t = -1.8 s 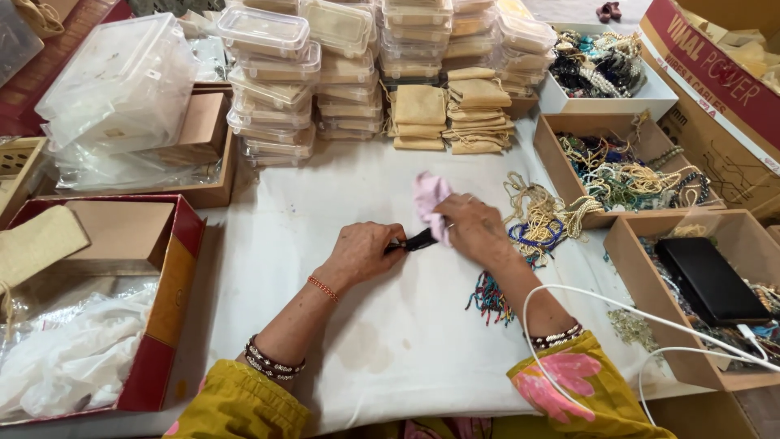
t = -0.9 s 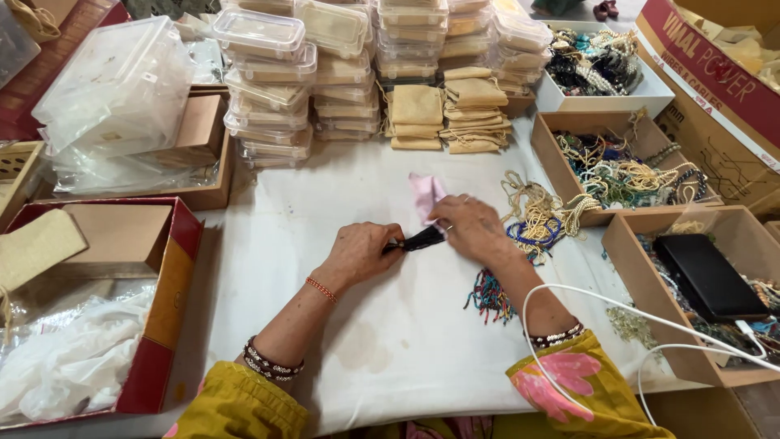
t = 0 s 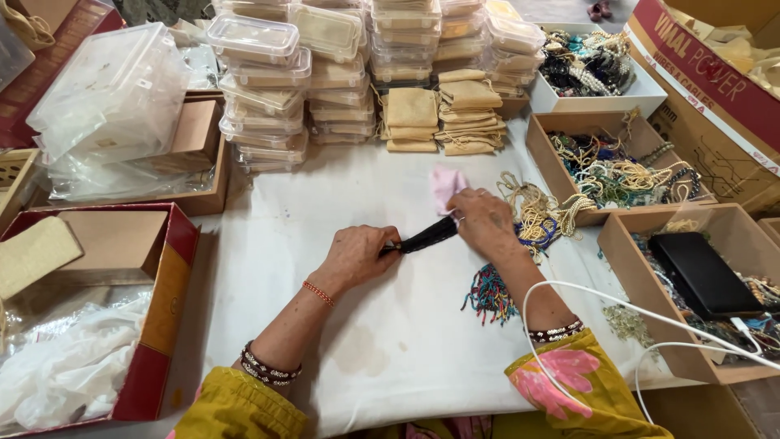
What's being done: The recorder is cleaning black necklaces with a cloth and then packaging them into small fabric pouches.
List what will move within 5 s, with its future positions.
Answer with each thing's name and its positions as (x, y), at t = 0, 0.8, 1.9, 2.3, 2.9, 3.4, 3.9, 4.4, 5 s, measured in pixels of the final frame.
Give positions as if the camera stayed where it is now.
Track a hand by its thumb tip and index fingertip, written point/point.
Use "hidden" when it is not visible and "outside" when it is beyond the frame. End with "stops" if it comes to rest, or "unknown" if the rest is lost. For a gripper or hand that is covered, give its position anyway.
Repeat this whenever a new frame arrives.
pink cleaning cloth: (447, 191) (450, 190) (439, 201) (431, 203) (417, 214) (464, 187) (415, 213) (432, 202) (476, 188)
black multi-strand necklace: (429, 235) (429, 234) (421, 241) (418, 241) (469, 220) (430, 233) (408, 246) (417, 241) (436, 233)
right hand: (455, 218)/(448, 212) (455, 213)/(449, 208) (438, 212)/(435, 205) (433, 226)/(431, 218) (410, 238)/(408, 229) (456, 204)/(456, 197) (417, 226)/(415, 220) (434, 212)/(431, 207) (470, 204)/(466, 200)

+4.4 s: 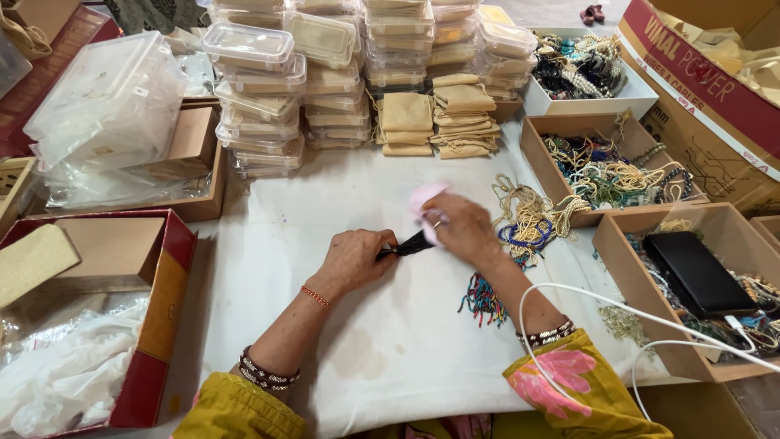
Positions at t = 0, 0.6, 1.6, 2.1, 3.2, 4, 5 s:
pink cleaning cloth: (428, 205) (471, 191) (415, 214) (471, 190) (415, 222) (443, 203) (462, 197)
black multi-strand necklace: (413, 244) (432, 236) (464, 221) (432, 233) (406, 250) (422, 240) (429, 237)
right hand: (430, 215)/(427, 210) (466, 206)/(462, 203) (405, 242)/(402, 236) (469, 200)/(467, 198) (419, 241)/(414, 234) (443, 226)/(439, 221) (456, 203)/(457, 194)

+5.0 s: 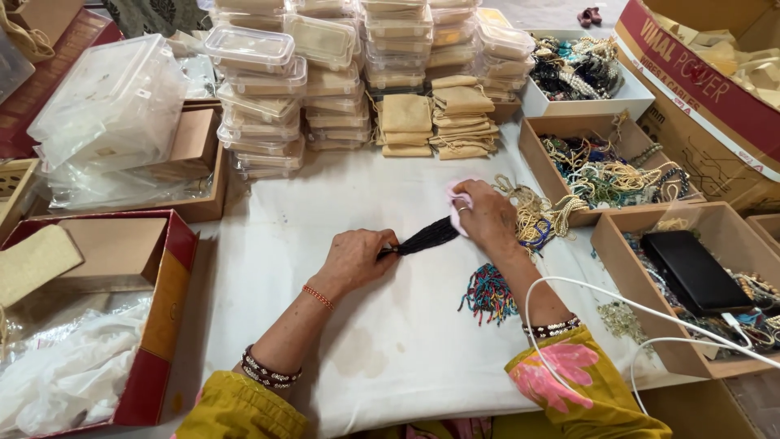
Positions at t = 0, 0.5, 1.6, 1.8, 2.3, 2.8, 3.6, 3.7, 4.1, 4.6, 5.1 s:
pink cleaning cloth: (461, 198) (431, 212) (435, 213) (414, 225) (441, 209) (470, 197) (497, 184) (511, 165) (461, 176) stops
black multi-strand necklace: (428, 237) (417, 240) (414, 242) (400, 250) (420, 239) (431, 235) (436, 233) (435, 235) (412, 236) (402, 226) (409, 235)
left hand: (392, 257)/(392, 249) (394, 255)/(392, 247) (393, 256)/(393, 248) (394, 256)/(395, 245) (393, 255)/(393, 248) (394, 255)/(392, 248) (393, 252)/(395, 239) (391, 242)/(398, 229) (391, 227)/(401, 215) (362, 204)/(360, 188) (400, 231)/(396, 214)
right hand: (455, 203)/(456, 194) (438, 230)/(432, 222) (433, 218)/(431, 211) (413, 244)/(410, 235) (443, 214)/(441, 207) (466, 213)/(464, 205) (481, 203)/(479, 193) (482, 190)/(488, 172) (403, 241)/(403, 226) (433, 217)/(435, 196) (411, 225)/(409, 215)

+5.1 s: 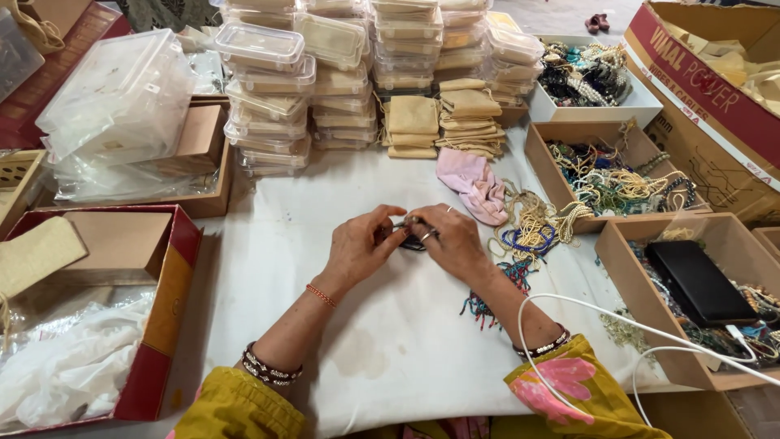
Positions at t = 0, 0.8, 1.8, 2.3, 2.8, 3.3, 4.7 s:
black multi-strand necklace: (412, 237) (421, 238) (412, 250) (419, 240) (419, 229) (440, 212) (403, 229)
left hand: (404, 232)/(400, 215) (411, 237)/(420, 233) (407, 226)/(410, 218) (414, 249)/(417, 228) (417, 251)/(420, 255) (406, 238)/(399, 246) (400, 249)/(407, 228)
right hand: (414, 227)/(413, 216) (421, 208)/(421, 204) (415, 222)/(416, 216) (442, 200)/(442, 197) (464, 181)/(464, 182) (511, 167)/(508, 172) (415, 225)/(418, 224)

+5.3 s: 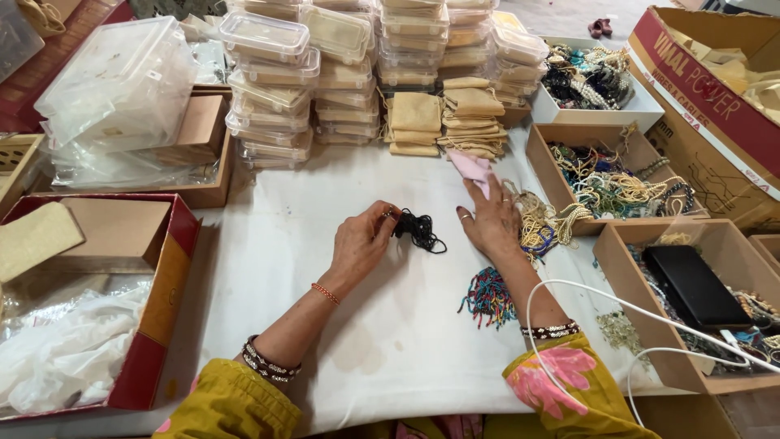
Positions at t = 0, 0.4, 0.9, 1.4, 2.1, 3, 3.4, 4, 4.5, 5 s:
pink cleaning cloth: (473, 173) (460, 177) (419, 190) (419, 190) (420, 191) (382, 209) (440, 192) (444, 202) (392, 209) (397, 199)
black multi-strand necklace: (419, 230) (401, 227) (411, 237) (413, 202) (416, 236) (393, 236) (426, 230) (428, 227) (406, 237) (409, 233)
left hand: (394, 217)/(396, 217) (383, 203)/(389, 192) (403, 224)/(411, 211) (362, 190)/(371, 190) (379, 243)/(379, 234) (384, 242)/(382, 235) (384, 245)/(383, 238) (385, 245)/(383, 240) stops
right hand: (459, 210)/(467, 177) (467, 206)/(461, 198) (403, 253)/(400, 234) (440, 208)/(433, 200) (435, 216)/(429, 197) (404, 239)/(394, 221) (468, 204)/(466, 194) (469, 213)/(461, 204) (419, 228)/(406, 220) (430, 211)/(423, 193)

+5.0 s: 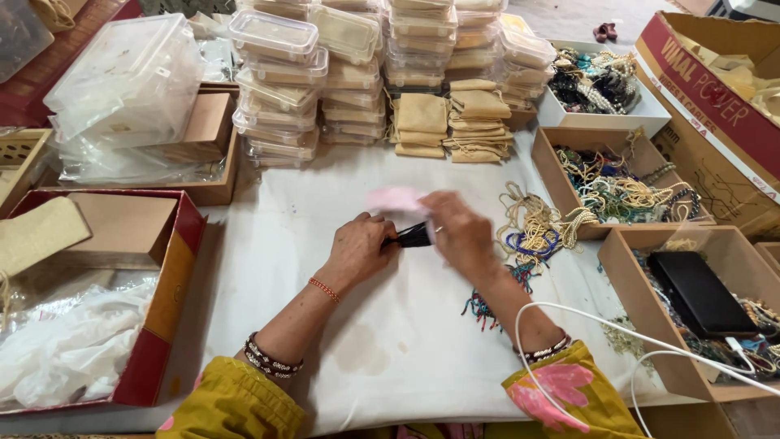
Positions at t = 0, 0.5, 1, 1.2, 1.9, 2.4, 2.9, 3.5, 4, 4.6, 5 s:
pink cleaning cloth: (403, 202) (457, 195) (402, 208) (439, 199) (444, 204) (414, 208) (399, 215) (425, 198) (434, 200) (419, 207) (406, 217)
black multi-strand necklace: (413, 235) (436, 230) (412, 239) (430, 230) (431, 231) (420, 238) (453, 223) (422, 234) (428, 233) (422, 236) (461, 224)
right hand: (435, 214)/(428, 196) (483, 208)/(470, 197) (430, 234)/(423, 225) (465, 218)/(459, 209) (474, 220)/(459, 209) (452, 230)/(427, 221) (423, 240)/(405, 229) (453, 218)/(435, 202) (469, 220)/(453, 208) (458, 224)/(436, 217) (413, 243)/(400, 232)

